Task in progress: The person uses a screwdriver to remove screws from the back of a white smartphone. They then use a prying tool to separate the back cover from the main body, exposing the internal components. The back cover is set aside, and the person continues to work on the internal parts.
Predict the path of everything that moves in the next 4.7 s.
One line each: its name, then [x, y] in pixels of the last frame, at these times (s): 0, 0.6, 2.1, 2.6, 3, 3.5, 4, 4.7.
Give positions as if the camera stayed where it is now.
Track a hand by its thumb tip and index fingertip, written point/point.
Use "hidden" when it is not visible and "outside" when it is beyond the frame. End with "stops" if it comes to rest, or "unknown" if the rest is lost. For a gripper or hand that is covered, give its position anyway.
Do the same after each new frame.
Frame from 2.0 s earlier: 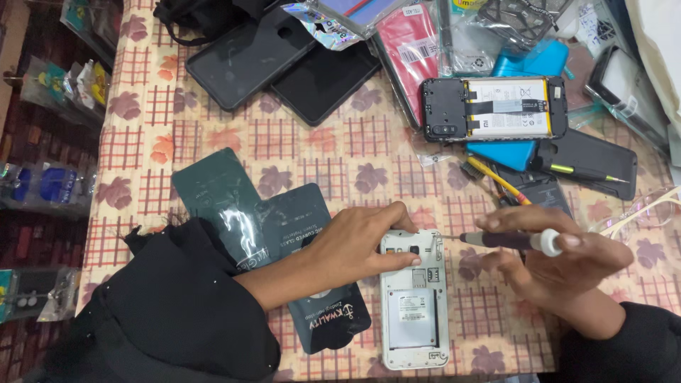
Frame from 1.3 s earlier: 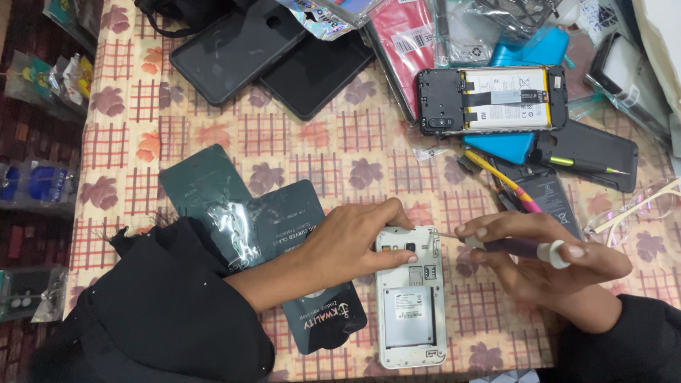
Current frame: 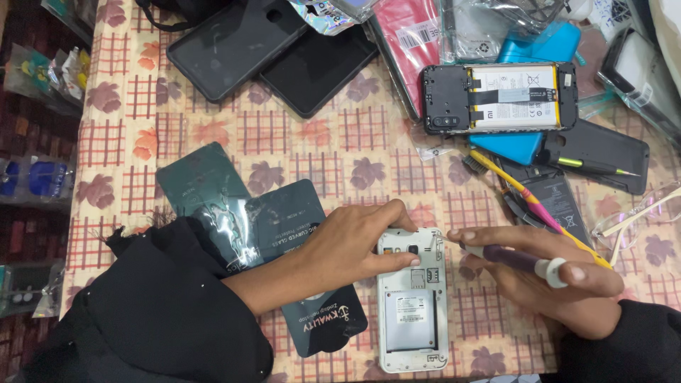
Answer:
purple-handled screwdriver: [513, 259] [515, 258] [510, 248] [516, 249] [507, 247] [535, 242] [455, 240] [458, 238]
left hand: [412, 262]/[402, 232] [413, 263]/[401, 232] [411, 263]/[404, 232] [413, 264]/[404, 231] [409, 264]/[398, 234] [413, 264]/[401, 233] [411, 268]/[399, 230] [415, 265]/[411, 210]
right hand: [528, 267]/[477, 241] [537, 263]/[480, 237] [562, 254]/[475, 240] [573, 251]/[480, 241] [547, 247]/[475, 237] [519, 262]/[493, 239] [481, 256]/[431, 242] [477, 251]/[431, 240]

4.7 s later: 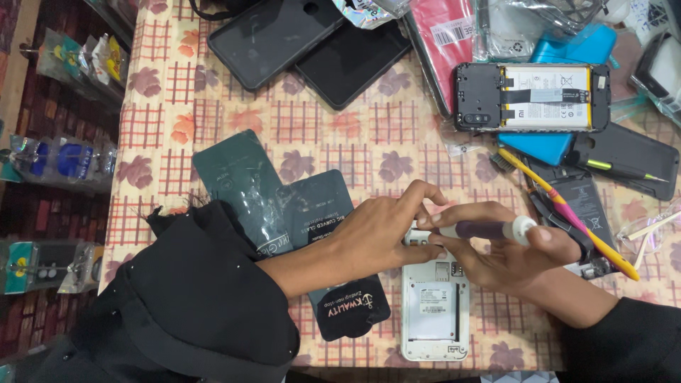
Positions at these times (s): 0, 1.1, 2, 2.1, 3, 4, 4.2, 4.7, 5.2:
purple-handled screwdriver: [479, 230] [462, 231] [462, 223] [457, 215] [455, 227] [444, 219] [441, 225] [438, 246] [458, 231]
left hand: [437, 254]/[435, 199] [441, 253]/[434, 202] [435, 255]/[430, 209] [437, 254]/[431, 203] [401, 222]/[409, 213] [400, 221]/[406, 213] [401, 219]/[408, 212] [390, 240]/[393, 228] [383, 234]/[392, 228]
right hand: [499, 243]/[451, 232] [440, 250]/[487, 221] [448, 234]/[496, 213] [438, 242]/[492, 212] [443, 235]/[477, 220] [435, 228]/[468, 204] [423, 247]/[463, 216] [446, 252]/[447, 252] [448, 237]/[480, 224]

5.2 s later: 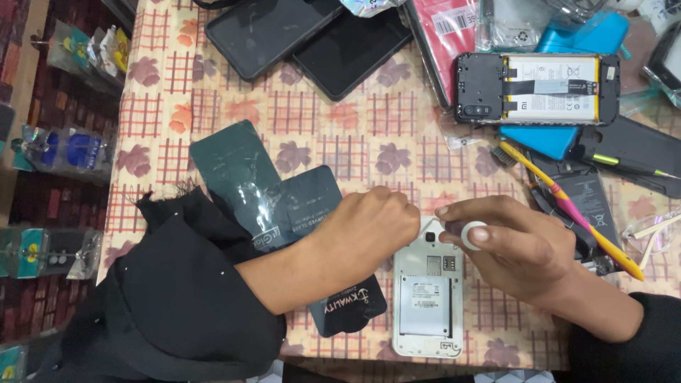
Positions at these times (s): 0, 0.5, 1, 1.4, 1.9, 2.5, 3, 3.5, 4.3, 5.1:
purple-handled screwdriver: [458, 229] [493, 269] [498, 304] [569, 277] [598, 235] [514, 199] [510, 182] [507, 165] [530, 217] [505, 244]
white smartphone body: [428, 287] [420, 238] [432, 229] [426, 228] [443, 226] [450, 247] [441, 253] [441, 253] [445, 248] [446, 246]
left hand: [383, 230]/[391, 224] [372, 173]/[380, 162] [414, 304]/[451, 194] [413, 298]/[424, 271] [456, 283]/[445, 262] [457, 310]/[456, 281] [448, 315]/[430, 291] [442, 316]/[428, 292] [446, 309]/[433, 288] [449, 308]/[435, 291]
right hand: [448, 234]/[479, 221] [469, 283]/[508, 246] [502, 318]/[473, 292] [532, 275]/[546, 244] [584, 238]/[605, 213] [488, 224]/[498, 176] [451, 194]/[416, 194] [450, 190]/[424, 188] [502, 204]/[490, 198] [482, 241]/[474, 226]

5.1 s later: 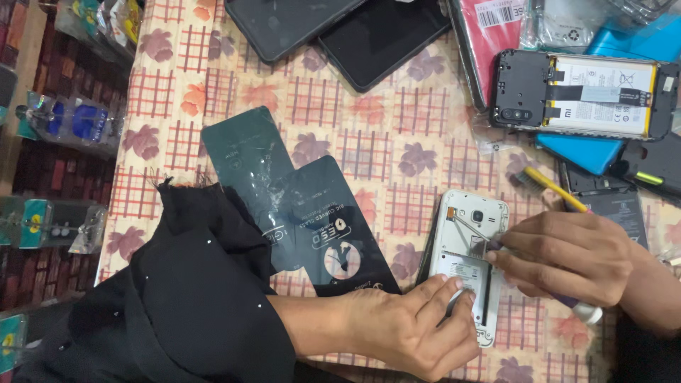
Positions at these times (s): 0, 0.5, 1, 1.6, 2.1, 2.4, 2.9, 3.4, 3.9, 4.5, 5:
purple-handled screwdriver: [532, 271] [536, 275] [543, 311] [528, 307] [637, 245] [628, 259] [520, 345] [474, 328] [472, 313] [587, 197] [542, 191]
white smartphone body: [466, 267] [483, 278] [506, 288] [520, 288] [611, 257] [602, 278] [493, 281] [470, 265] [472, 252] [471, 233] [467, 229]
copper-backed phone display panel: hidden [435, 237] [460, 241] [472, 240] [470, 244] [432, 187] [365, 152] stops
left hand: [465, 334]/[450, 313] [471, 343]/[465, 327] [459, 333]/[459, 226] [434, 283]/[453, 226] [469, 314]/[495, 237] [447, 267]/[458, 194] [461, 304]/[461, 245] [445, 283]/[433, 245] [446, 269]/[428, 236] [453, 255]/[433, 222] [445, 250]/[429, 172]
right hand: [505, 265]/[499, 249] [512, 321]/[518, 292] [531, 300]/[540, 311] [529, 314]/[517, 308] [610, 304]/[623, 299] [625, 295]/[624, 251] [521, 299]/[502, 317] [476, 300]/[501, 304] [497, 290]/[470, 303] [507, 242]/[567, 198] [478, 240]/[531, 201]

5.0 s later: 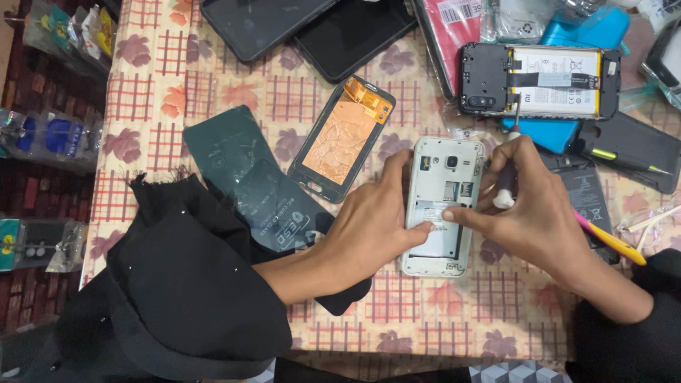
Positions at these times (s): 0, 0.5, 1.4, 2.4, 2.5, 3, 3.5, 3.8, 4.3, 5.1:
purple-handled screwdriver: [509, 165] [490, 169] [495, 171] [504, 166] [499, 168] [524, 171] [550, 273] [520, 281] [511, 288] [508, 293]
white smartphone body: [443, 206] [442, 206] [443, 206] [452, 194] [449, 196] [433, 196] stops
left hand: [423, 227]/[404, 154] [426, 223]/[410, 136] [427, 225]/[407, 139] [423, 259]/[422, 246] [427, 263]/[426, 243] [429, 275]/[425, 234] [427, 266]/[427, 233] [422, 261]/[423, 235] stops
right hand: [454, 216]/[499, 175] [448, 211]/[490, 168] [448, 211]/[493, 163] [457, 203]/[500, 165] [456, 206]/[496, 167] [502, 207]/[517, 156] [510, 273]/[499, 252] [537, 265]/[496, 255] [516, 305]/[518, 265] [544, 326]/[499, 276]

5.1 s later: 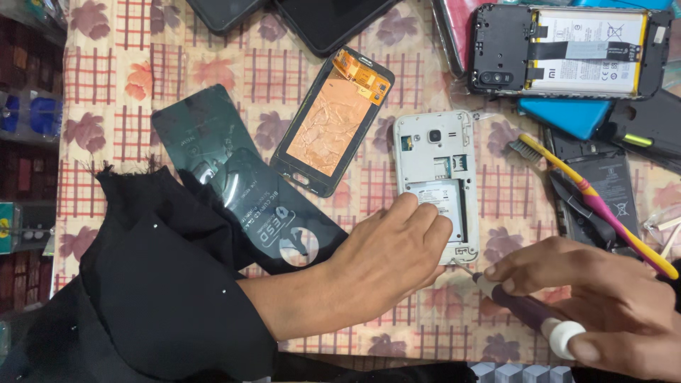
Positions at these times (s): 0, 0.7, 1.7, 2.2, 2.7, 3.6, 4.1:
purple-handled screwdriver: [521, 306] [520, 297] [502, 288] [508, 295] [514, 290] [506, 304] [506, 301]
white smartphone body: [436, 188] [432, 189] [427, 186] [427, 186] [425, 186] [417, 191] [417, 191]
left hand: [429, 268]/[425, 237] [435, 274]/[428, 236] [431, 272]/[424, 235] [429, 271]/[422, 236] [430, 271]/[423, 237] [426, 280]/[421, 237] [427, 283]/[420, 238]
right hand: [562, 347]/[513, 286] [559, 322]/[487, 296] [527, 320]/[504, 285] [544, 322]/[499, 276] [556, 328]/[495, 283] [541, 357]/[460, 290] [554, 339]/[485, 281]

